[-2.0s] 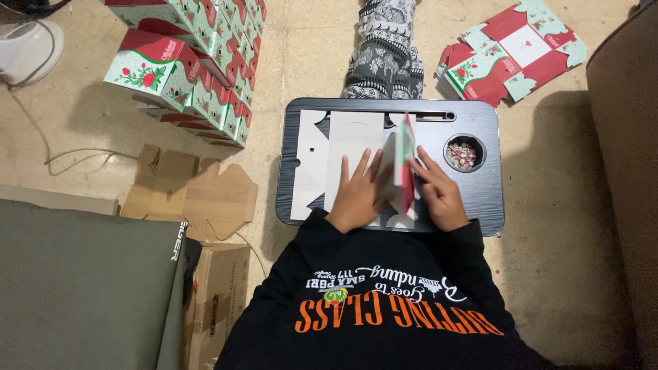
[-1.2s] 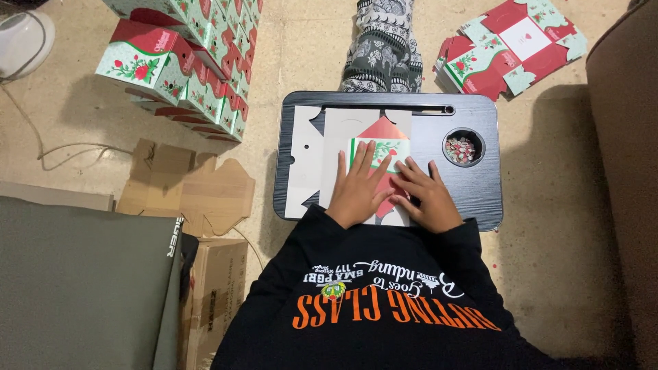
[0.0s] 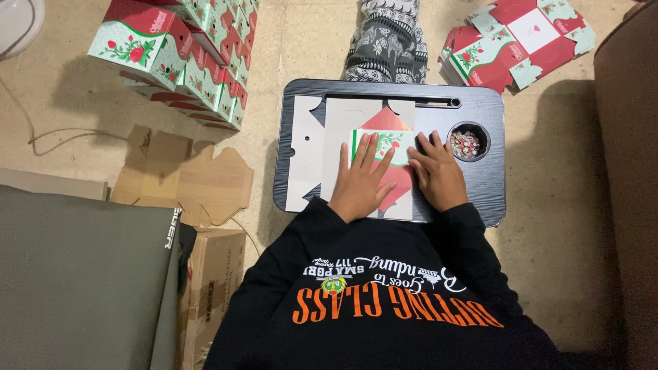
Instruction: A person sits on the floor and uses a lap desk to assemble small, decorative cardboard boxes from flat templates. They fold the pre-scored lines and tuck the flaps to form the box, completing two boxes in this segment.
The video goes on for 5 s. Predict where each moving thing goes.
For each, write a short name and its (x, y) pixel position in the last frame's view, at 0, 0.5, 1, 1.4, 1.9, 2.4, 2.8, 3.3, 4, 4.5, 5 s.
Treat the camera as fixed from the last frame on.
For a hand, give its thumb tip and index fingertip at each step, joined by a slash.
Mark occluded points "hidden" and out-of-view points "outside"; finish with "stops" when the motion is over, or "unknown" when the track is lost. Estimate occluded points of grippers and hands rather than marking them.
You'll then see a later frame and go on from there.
red and green floral cardboard box template: (358, 157) (358, 158) (355, 156) (355, 156) (356, 157) (368, 156) (383, 161) (368, 165) (353, 162) stops
left hand: (398, 184)/(393, 150) (399, 183)/(394, 149) (396, 182)/(392, 149) (394, 183)/(392, 148) (397, 183)/(391, 148) (377, 165)/(349, 122) (386, 162)/(338, 124) (351, 158)/(324, 113) (377, 186)/(374, 156) (378, 184)/(374, 154) (381, 183)/(377, 152)
right hand: (409, 161)/(407, 149) (409, 154)/(411, 130) (399, 203)/(404, 172) (391, 182)/(401, 151) (395, 176)/(402, 147) (396, 191)/(413, 150) (404, 186)/(432, 142) (390, 187)/(395, 150) (379, 208)/(374, 173) (385, 196)/(381, 169) (385, 167)/(384, 140)

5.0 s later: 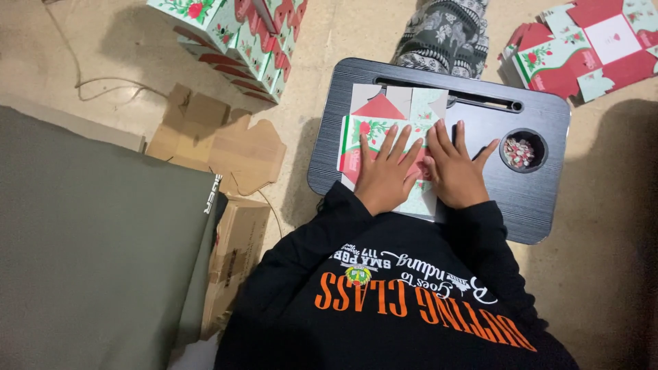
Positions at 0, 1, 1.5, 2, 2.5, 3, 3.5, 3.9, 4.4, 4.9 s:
red and green floral cardboard box template: (396, 150) (401, 151) (405, 150) (431, 157) (434, 153) (426, 126) (430, 125) (421, 150) (444, 176) (445, 169)
left hand: (420, 174)/(421, 141) (424, 179)/(428, 145) (393, 164)/(370, 117) (430, 185)/(417, 132) (411, 196)/(427, 152) (381, 142)/(353, 96) (401, 146)/(388, 108) (379, 188)/(392, 196) (344, 164)/(353, 176) (401, 232)/(413, 191)
right hand: (426, 157)/(430, 128) (426, 166)/(435, 135) (469, 173)/(467, 153) (465, 191)/(453, 178) (470, 193)/(479, 207) (513, 169)/(478, 205) (501, 171)/(472, 172) (535, 193)/(526, 193) (535, 185)/(565, 164) (515, 170)/(555, 154)

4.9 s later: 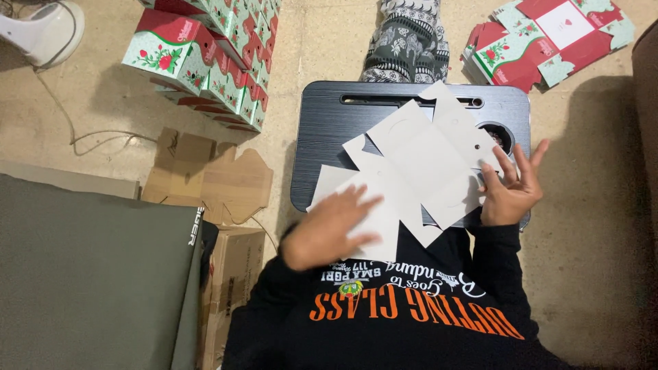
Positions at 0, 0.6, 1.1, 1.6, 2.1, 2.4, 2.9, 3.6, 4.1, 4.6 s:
red and green floral cardboard box template: (416, 173) (414, 170) (381, 155) (366, 156) (363, 160) (363, 159) (364, 156) (391, 153) (411, 143) (410, 142)
left hand: (380, 238)/(387, 198) (368, 203)/(378, 163) (403, 192)/(398, 153) (405, 190)/(404, 158) (404, 190)/(401, 157) (404, 190)/(402, 156) (405, 187)/(403, 155) (447, 186)/(451, 161) (462, 193)/(469, 159) (462, 192)/(470, 158)
right hand: (484, 164)/(517, 143) (483, 167)/(511, 145) (438, 194)/(461, 160) (398, 228)/(398, 197) (407, 196)/(413, 168) (407, 169)/(415, 142) (408, 186)/(418, 155) (439, 188)/(476, 149) (473, 149)/(505, 134) (474, 145)/(485, 144)

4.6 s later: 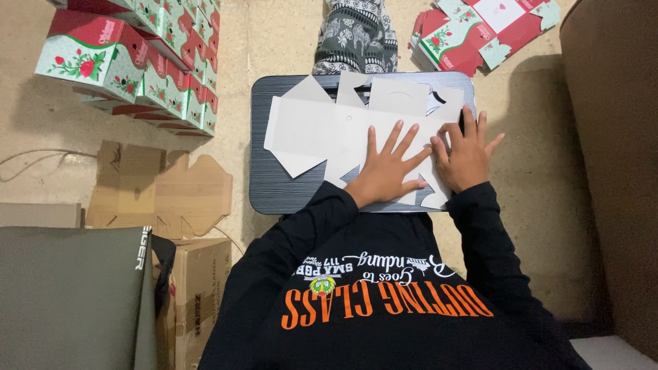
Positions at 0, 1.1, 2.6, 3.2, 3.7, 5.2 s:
red and green floral cardboard box template: (372, 138) (368, 138) (412, 117) (417, 143) (415, 136) (419, 153)
left hand: (427, 183)/(430, 149) (421, 143)/(426, 130) (394, 185)/(412, 180) (372, 196)/(383, 200) (369, 194)/(382, 198) (363, 178)/(373, 192)
right hand: (433, 136)/(444, 134) (429, 137)/(432, 121) (509, 134)/(501, 123) (456, 131)/(452, 138) (445, 127)/(445, 132) (443, 135)/(441, 132)

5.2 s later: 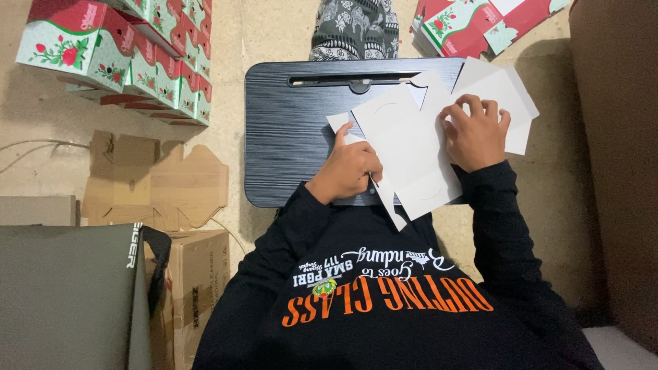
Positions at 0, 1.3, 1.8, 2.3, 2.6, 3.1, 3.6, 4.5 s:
red and green floral cardboard box template: (424, 142) (372, 151) (371, 149) (369, 149) (369, 149) (368, 149) (369, 150) (375, 153)
left hand: (365, 167)/(375, 182) (340, 142)/(344, 123) (341, 147)/(347, 123) (342, 149)/(348, 124) (342, 149)/(347, 126) (341, 149)/(346, 125) (341, 151)/(347, 126) (343, 152)/(352, 126)
right hand: (449, 122)/(446, 119) (382, 192)/(382, 179) (404, 144)/(412, 143) (409, 145)/(418, 151) (407, 146)/(411, 140) (414, 148)/(410, 147) (407, 147)/(416, 146) (444, 114)/(446, 116)

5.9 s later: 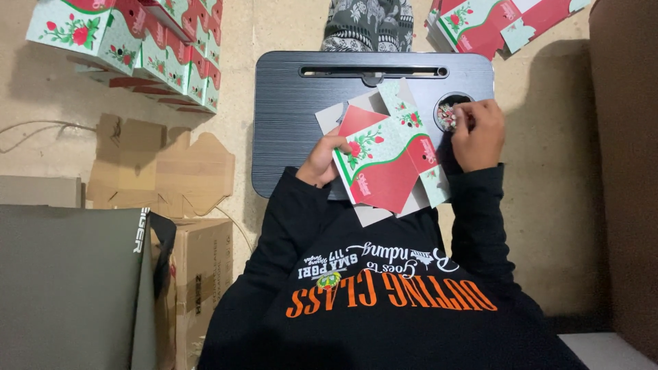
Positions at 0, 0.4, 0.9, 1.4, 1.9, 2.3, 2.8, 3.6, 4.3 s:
red and green floral cardboard box template: (383, 154) (360, 153) (381, 131) (372, 105) (362, 102) (360, 103) (362, 103) (361, 103) (354, 107)
left hand: (352, 151)/(361, 123) (285, 108)/(324, 86) (390, 182)/(395, 148) (385, 168)/(381, 132) (395, 171)/(381, 134) (388, 172)/(388, 137) (382, 168)/(386, 138) (382, 168)/(385, 136) (386, 173)/(378, 136)
right hand: (459, 110)/(458, 112) (424, 188)/(437, 128) (435, 126)/(440, 116) (458, 131)/(468, 113) (412, 174)/(427, 165) (395, 178)/(404, 170) (379, 184)/(382, 174) (422, 167)/(419, 180) (394, 167)/(398, 170)

